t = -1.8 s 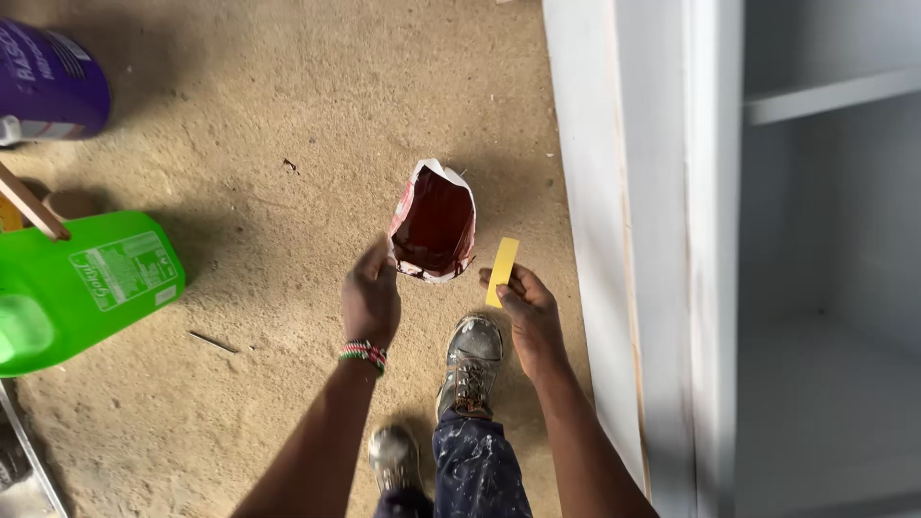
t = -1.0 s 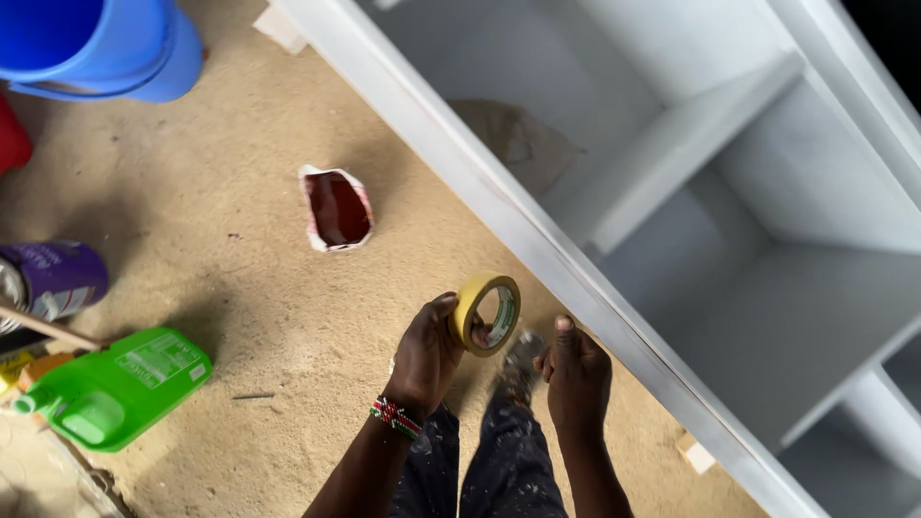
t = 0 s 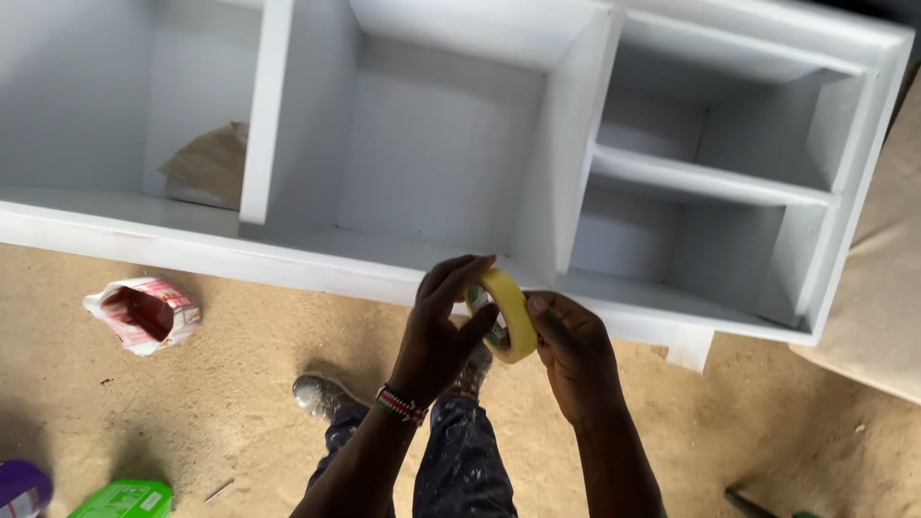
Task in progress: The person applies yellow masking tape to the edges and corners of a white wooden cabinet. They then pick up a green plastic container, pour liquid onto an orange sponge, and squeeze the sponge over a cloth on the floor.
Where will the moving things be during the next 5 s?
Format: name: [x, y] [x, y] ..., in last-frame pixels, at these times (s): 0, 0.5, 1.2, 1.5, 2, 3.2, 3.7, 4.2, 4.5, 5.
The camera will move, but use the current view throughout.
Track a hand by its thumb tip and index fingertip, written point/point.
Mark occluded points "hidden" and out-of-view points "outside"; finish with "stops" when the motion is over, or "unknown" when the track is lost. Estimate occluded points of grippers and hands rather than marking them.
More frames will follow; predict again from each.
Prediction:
roll of yellow masking tape: [502, 314] [532, 304] [592, 313] [608, 318] [654, 331] [616, 112] [608, 103] [560, 45] [547, 13] [517, 25]
left hand: [493, 306]/[491, 253] [497, 311]/[521, 262] [568, 322]/[568, 317] [593, 323]/[576, 317] [632, 305]/[646, 307] [625, 120]/[630, 127] [637, 99]/[638, 99] [594, 48]/[591, 42] [587, 9]/[573, 21] [579, 13]/[556, 19]
right hand: [535, 300]/[513, 293] [544, 334]/[531, 291] [575, 338]/[572, 299] [588, 340]/[585, 304] [685, 352]/[649, 329] [779, 132]/[727, 119] [636, 121]/[640, 123] [665, 61]/[661, 75] [653, 25]/[647, 41] [647, 22]/[642, 39]

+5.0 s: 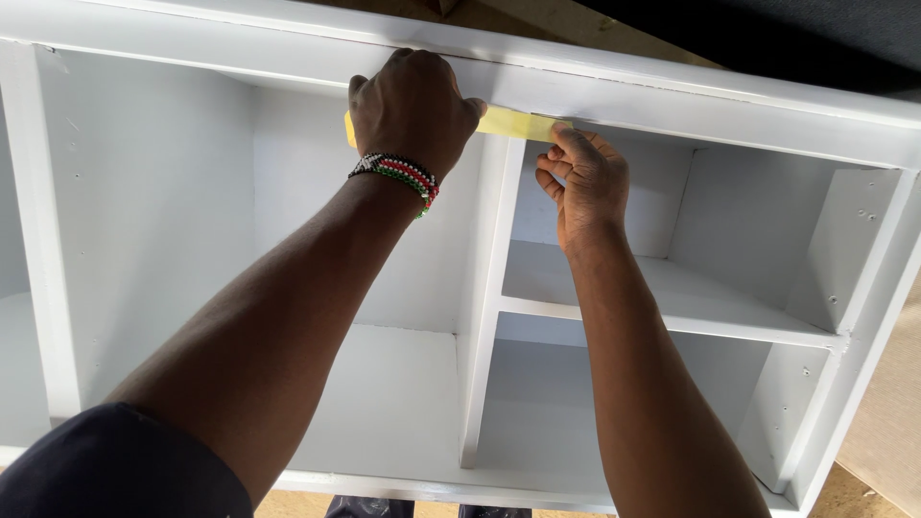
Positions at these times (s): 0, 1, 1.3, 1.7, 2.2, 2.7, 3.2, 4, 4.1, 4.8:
roll of yellow masking tape: [386, 128] [384, 135] [386, 141] [430, 143] [450, 142] [465, 148] [399, 202] [711, 461] [810, 508] [847, 480]
left hand: [473, 103]/[440, 116] [464, 103]/[438, 118] [470, 106]/[439, 120] [480, 115]/[464, 137] [506, 116]/[488, 126] [499, 134]/[496, 131] [419, 192]/[418, 194] [752, 480]/[736, 434] outside/[843, 477] [890, 401]/[873, 419]
right hand: [560, 126]/[557, 145] [559, 129]/[556, 137] [555, 128]/[551, 138] [543, 125]/[547, 142] [517, 132]/[519, 122] [509, 131]/[517, 141] [471, 133]/[528, 164] [806, 486]/[799, 486] [889, 503]/[890, 507] outside

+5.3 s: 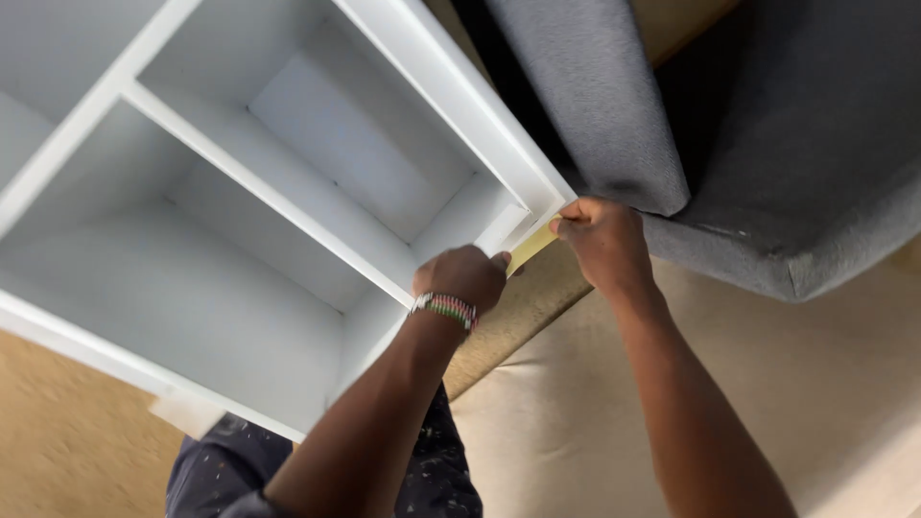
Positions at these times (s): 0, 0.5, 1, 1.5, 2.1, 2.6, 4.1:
roll of yellow masking tape: [428, 336] [496, 286] [473, 258] [480, 252] [507, 278] [500, 279] [497, 283]
left hand: [510, 253]/[482, 282] [502, 236]/[499, 246] [509, 212]/[515, 220] [518, 219]/[519, 216] [518, 235]/[512, 223] [515, 235]/[508, 224] [527, 241]/[511, 232]
right hand: [558, 222]/[555, 214] [557, 207]/[563, 196] [569, 194]/[571, 188] [581, 221]/[553, 212] [580, 235]/[562, 207] [581, 248]/[568, 202] [592, 230]/[563, 205]

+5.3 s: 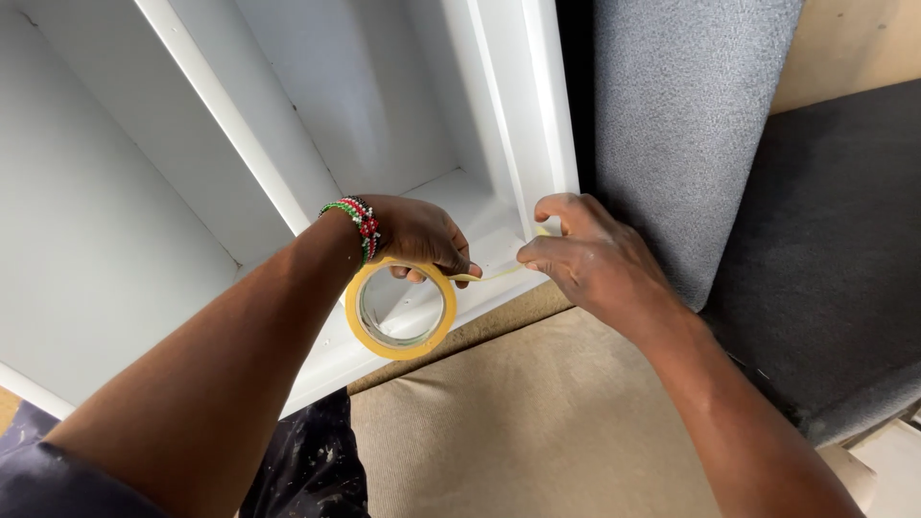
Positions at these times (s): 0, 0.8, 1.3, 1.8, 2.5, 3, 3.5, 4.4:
roll of yellow masking tape: [400, 305] [408, 283] [414, 267] [426, 250] [430, 254] [461, 323] [475, 341] [426, 298]
small scrap of yellow tape: hidden hidden [511, 206] [610, 179] [520, 268] [520, 305] hidden hidden
left hand: [473, 278]/[460, 287] [515, 242]/[456, 233] [496, 216]/[483, 230] [459, 164]/[459, 187] [471, 196]/[470, 194] [503, 283]/[503, 291] [512, 298]/[517, 298] [518, 312]/[520, 291]
right hand: [532, 261]/[526, 262] [541, 213]/[546, 146] [505, 230]/[504, 220] [595, 190]/[612, 163] [522, 268]/[522, 258] [532, 318]/[533, 316] [523, 306]/[515, 306] [568, 264]/[570, 270]

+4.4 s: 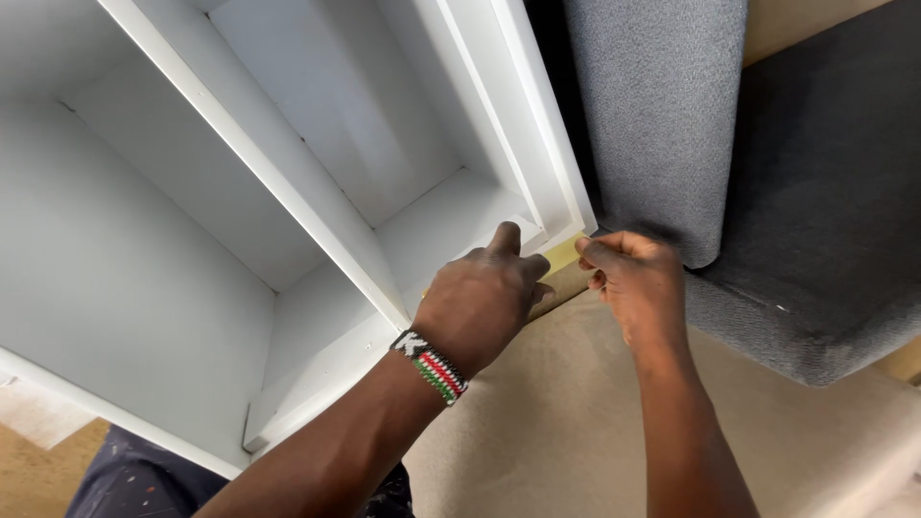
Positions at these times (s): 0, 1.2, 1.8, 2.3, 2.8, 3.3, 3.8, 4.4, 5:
roll of yellow masking tape: [449, 295] [493, 255] [470, 251] [452, 248] [451, 248] [447, 252] [454, 248] [452, 252] [450, 256]
left hand: [535, 294]/[534, 276] [532, 230]/[523, 229] [511, 246]/[518, 239] [515, 252]/[524, 254] [514, 257]/[526, 261] [515, 254]/[512, 268] [513, 269]/[505, 289] [516, 258]/[526, 259] [519, 265]/[517, 280]
right hand: [577, 243]/[580, 249] [578, 230]/[583, 233] [576, 234]/[582, 236] [574, 228]/[579, 234] [577, 230]/[580, 234] [574, 235]/[582, 248] [581, 230]/[602, 243] [554, 249]/[592, 259] [564, 232]/[577, 247]

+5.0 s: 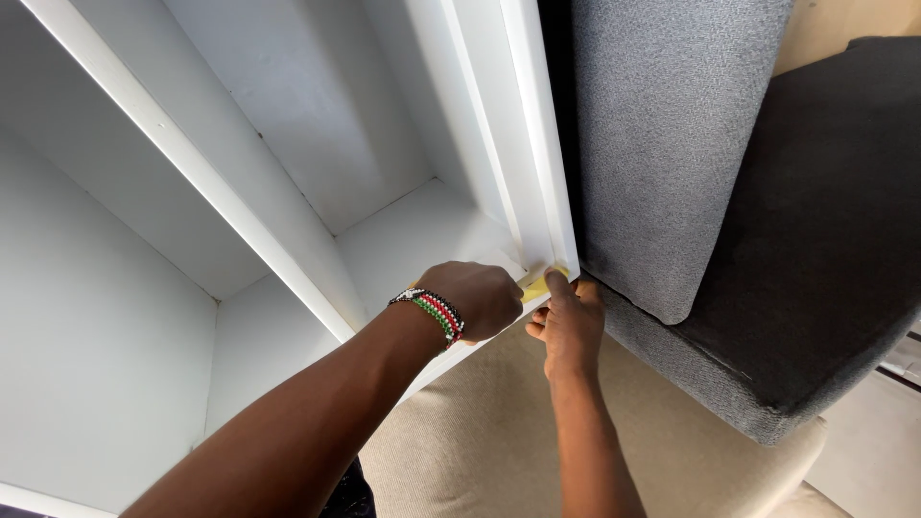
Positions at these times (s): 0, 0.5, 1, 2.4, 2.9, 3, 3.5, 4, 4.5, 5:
roll of yellow masking tape: [429, 292] [429, 312] [433, 295] [451, 284] [457, 283] [458, 285] [444, 321] [486, 386] [570, 372] [574, 374]
left hand: [502, 310]/[496, 320] [516, 318]/[495, 309] [500, 281]/[493, 280] [500, 314]/[494, 300] [511, 307]/[500, 309] [511, 308]/[500, 311] [474, 328]/[460, 324] [491, 323]/[479, 324] [513, 279]/[484, 250] [507, 271]/[495, 266]
right hand: [545, 272]/[553, 285] [525, 285]/[541, 294] [519, 287]/[544, 287] [530, 286]/[540, 287] [525, 287]/[540, 287] [521, 289]/[537, 289] [500, 327]/[524, 326] [473, 439]/[487, 411] [564, 358]/[562, 323] [564, 363]/[548, 342]

